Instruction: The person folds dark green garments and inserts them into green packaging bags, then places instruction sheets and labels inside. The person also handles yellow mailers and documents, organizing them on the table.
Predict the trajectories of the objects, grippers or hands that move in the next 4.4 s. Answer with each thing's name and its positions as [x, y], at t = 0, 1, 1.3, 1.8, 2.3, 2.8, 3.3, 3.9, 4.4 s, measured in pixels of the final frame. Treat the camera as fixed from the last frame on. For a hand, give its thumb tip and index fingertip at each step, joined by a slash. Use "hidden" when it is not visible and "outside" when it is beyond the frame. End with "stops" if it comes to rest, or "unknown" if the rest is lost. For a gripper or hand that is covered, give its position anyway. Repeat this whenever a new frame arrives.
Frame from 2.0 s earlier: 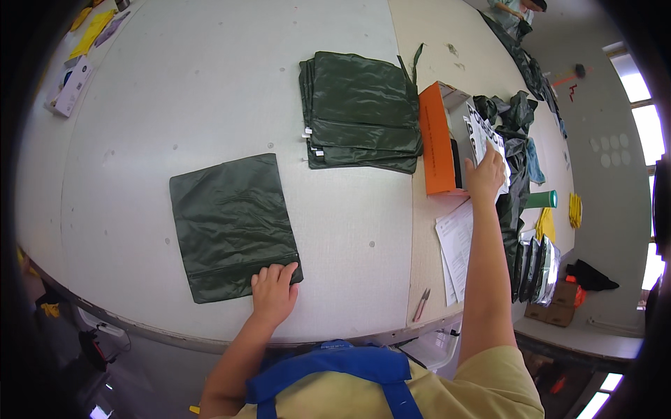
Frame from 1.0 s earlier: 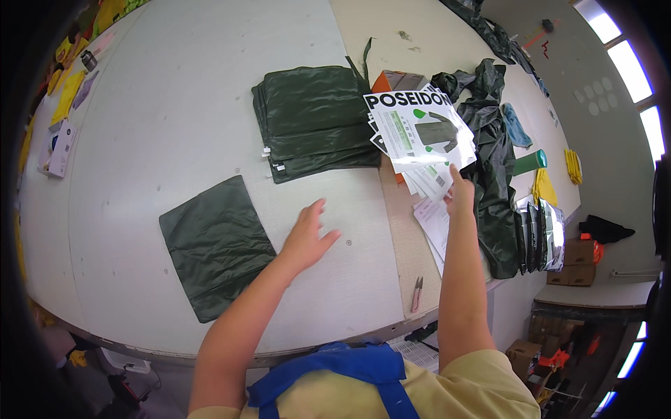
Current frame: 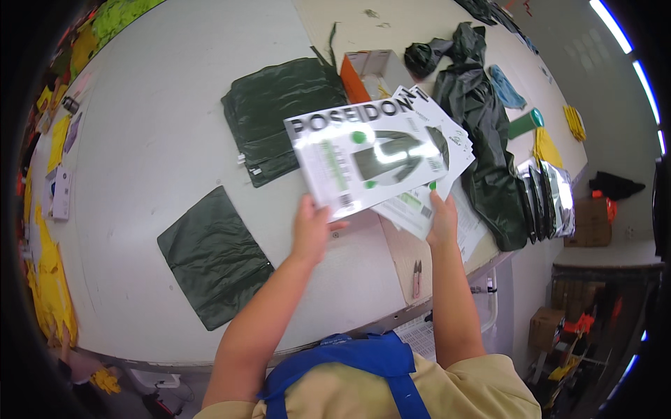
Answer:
dark green pouch: [215, 256] [215, 256] [215, 256] [215, 256] [215, 256] [215, 256] [216, 257] [207, 260] [228, 281]
stack of printed insert sheets: [435, 162] [438, 208] [442, 203] [440, 236] [434, 218] [436, 229] stops
single Poseidon insert sheet: [367, 155] [286, 229] [291, 232] [287, 238] [291, 242] [314, 327] [327, 304] [294, 297] [290, 296]
left hand: [327, 207]/[327, 198] [245, 288]/[241, 277] [247, 293]/[243, 282] [246, 298]/[242, 288] [256, 305]/[252, 293] [241, 314]/[238, 314] [221, 288]/[214, 281] [230, 289]/[226, 288] [259, 307]/[257, 306]
right hand: [434, 193]/[433, 182] [437, 262]/[431, 246] [456, 256]/[450, 245] [481, 230]/[477, 227] [463, 197]/[464, 185] [425, 223]/[380, 236] [381, 276]/[374, 269] [351, 277]/[348, 271] [315, 278]/[316, 273]

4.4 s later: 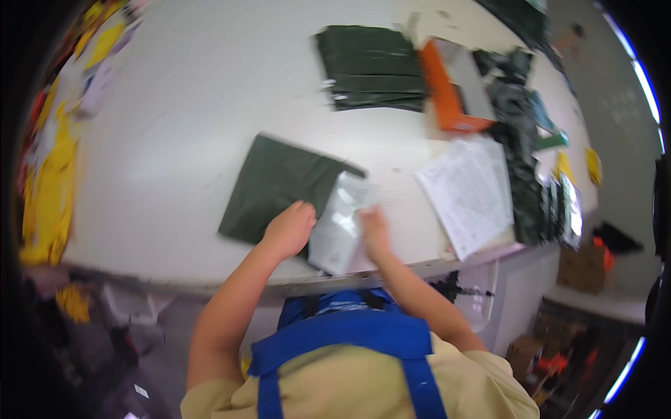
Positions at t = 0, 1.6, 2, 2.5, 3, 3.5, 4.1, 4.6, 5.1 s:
dark green pouch: [281, 189] [249, 204] [254, 202] [275, 259] stops
single Poseidon insert sheet: [338, 220] [326, 239] stops
dark green raincoat: [516, 131] [545, 113] [584, 97] [617, 140] [297, 152] [212, 198] [217, 197] [220, 177] [215, 179]
left hand: [306, 222]/[303, 221] [261, 240]/[259, 239] [263, 237]/[261, 236] [399, 240]/[398, 187] [299, 282]/[352, 263] [213, 241]/[209, 222] [221, 271]/[203, 243] [189, 237]/[151, 226] [148, 236]/[121, 209]
right hand: [364, 210]/[363, 208] [589, 115]/[592, 108] unknown

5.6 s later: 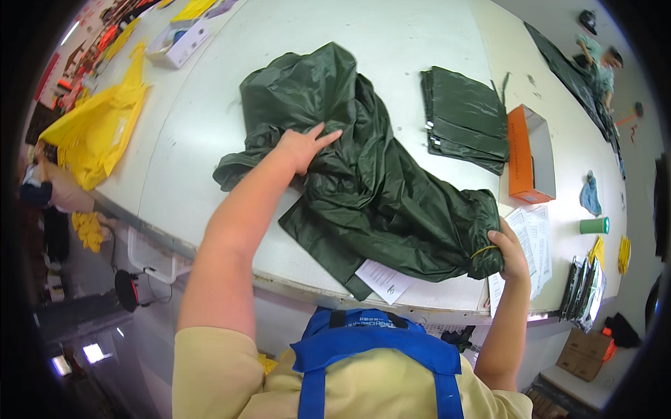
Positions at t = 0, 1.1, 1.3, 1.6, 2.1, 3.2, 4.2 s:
dark green raincoat: [362, 173] [408, 129] [572, 215] [646, 240] [631, 169] [571, 156] [569, 157]
blue towel: [590, 195] [590, 195] [590, 195] [590, 195] [590, 195] [597, 185] [514, 141]
left hand: [301, 170]/[337, 132] [407, 124]/[425, 93] [623, 203]/[622, 163] unknown
right hand: [492, 234]/[484, 214] [430, 259]/[477, 175] [543, 236]/[568, 212] unknown

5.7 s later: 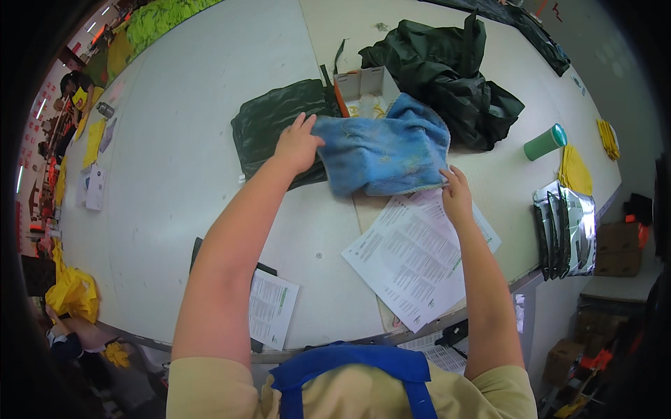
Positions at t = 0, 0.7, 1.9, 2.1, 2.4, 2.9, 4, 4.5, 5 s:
dark green pouch: [225, 283] [225, 283] [231, 283] [230, 279] [222, 273] [323, 141] [370, 131] stops
stack of printed insert sheets: [419, 255] [418, 254] [486, 239] stops
single Poseidon insert sheet: [270, 309] [270, 309] [270, 309] [267, 296] [265, 303] [360, 208] [416, 169] stops
blue towel: [384, 150] [344, 184] stops
stack of dark green pouches: [275, 128] [275, 128] [275, 128] [275, 128] [275, 128] [275, 128] [275, 128] [285, 139] [289, 134]
left hand: [308, 147]/[318, 144] [387, 277]/[374, 269] [232, 326]/[218, 330] [228, 316]/[226, 310] [233, 311]/[223, 295] [294, 178]/[289, 151] [293, 180]/[286, 167] [264, 174]/[246, 177] [267, 155]/[261, 157]
right hand: [448, 188]/[444, 170] [453, 248]/[470, 229] [333, 293]/[338, 265] [281, 278]/[290, 244] [288, 284]/[317, 261] [417, 202]/[422, 178] [465, 225]/[482, 224] [435, 273]/[453, 262] [440, 285]/[459, 273]

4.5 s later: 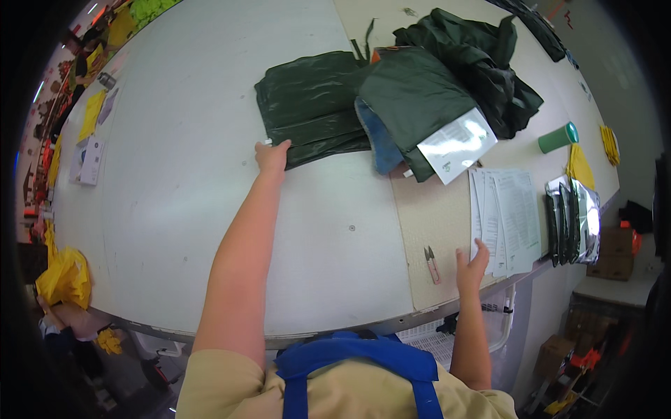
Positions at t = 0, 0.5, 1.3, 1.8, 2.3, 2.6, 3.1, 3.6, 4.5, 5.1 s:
stack of printed insert sheets: [504, 220] [504, 220] [502, 220] [491, 223] [489, 226] [490, 227] [501, 258] [310, 262] [311, 268] [324, 272]
stack of dark green pouches: [309, 108] [311, 104] [293, 230] [298, 252] [301, 242] [301, 242] [301, 242] [301, 242] [342, 245] [350, 262]
left hand: [289, 141]/[266, 144] [290, 122]/[282, 126] [255, 276]/[247, 259] [256, 296]/[236, 281] [473, 236]/[460, 225] [472, 229]/[465, 225] [462, 276]/[466, 248] [282, 275]/[269, 255] [277, 291]/[277, 266] [302, 294]/[296, 270]
right hand: [461, 252]/[478, 241] [463, 264]/[482, 253] [480, 245]/[507, 228] [508, 247]/[529, 239] [501, 246]/[519, 240] [505, 240]/[510, 241] [507, 300]/[507, 281] [347, 268]/[356, 244] [351, 273]/[350, 242] [428, 317]/[385, 296]

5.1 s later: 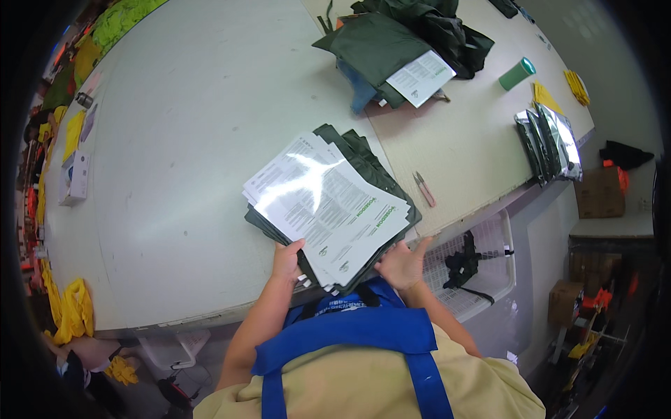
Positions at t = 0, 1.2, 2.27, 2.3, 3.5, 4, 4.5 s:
stack of printed insert sheets: [323, 207] [345, 221] [253, 241] [253, 248] [323, 226] [303, 266] [270, 369]
stack of dark green pouches: [346, 194] [368, 203] [321, 234] [320, 234] [370, 217] [373, 233] [335, 322]
stack of yellow pouches: [545, 97] [545, 97] [545, 97] [545, 97] [542, 113] [599, 87] [422, 48]
left hand: [305, 241]/[296, 221] [321, 256]/[324, 250] [304, 285]/[304, 276] [308, 286]/[307, 277] [389, 289]/[373, 280] [359, 308]/[359, 295] [321, 389]/[313, 374]
right hand: [433, 236]/[386, 223] [390, 252]/[397, 232] [600, 186]/[592, 179] [608, 178]/[601, 172] [556, 132]/[555, 129] [615, 102]/[617, 95] [536, 16]/outside

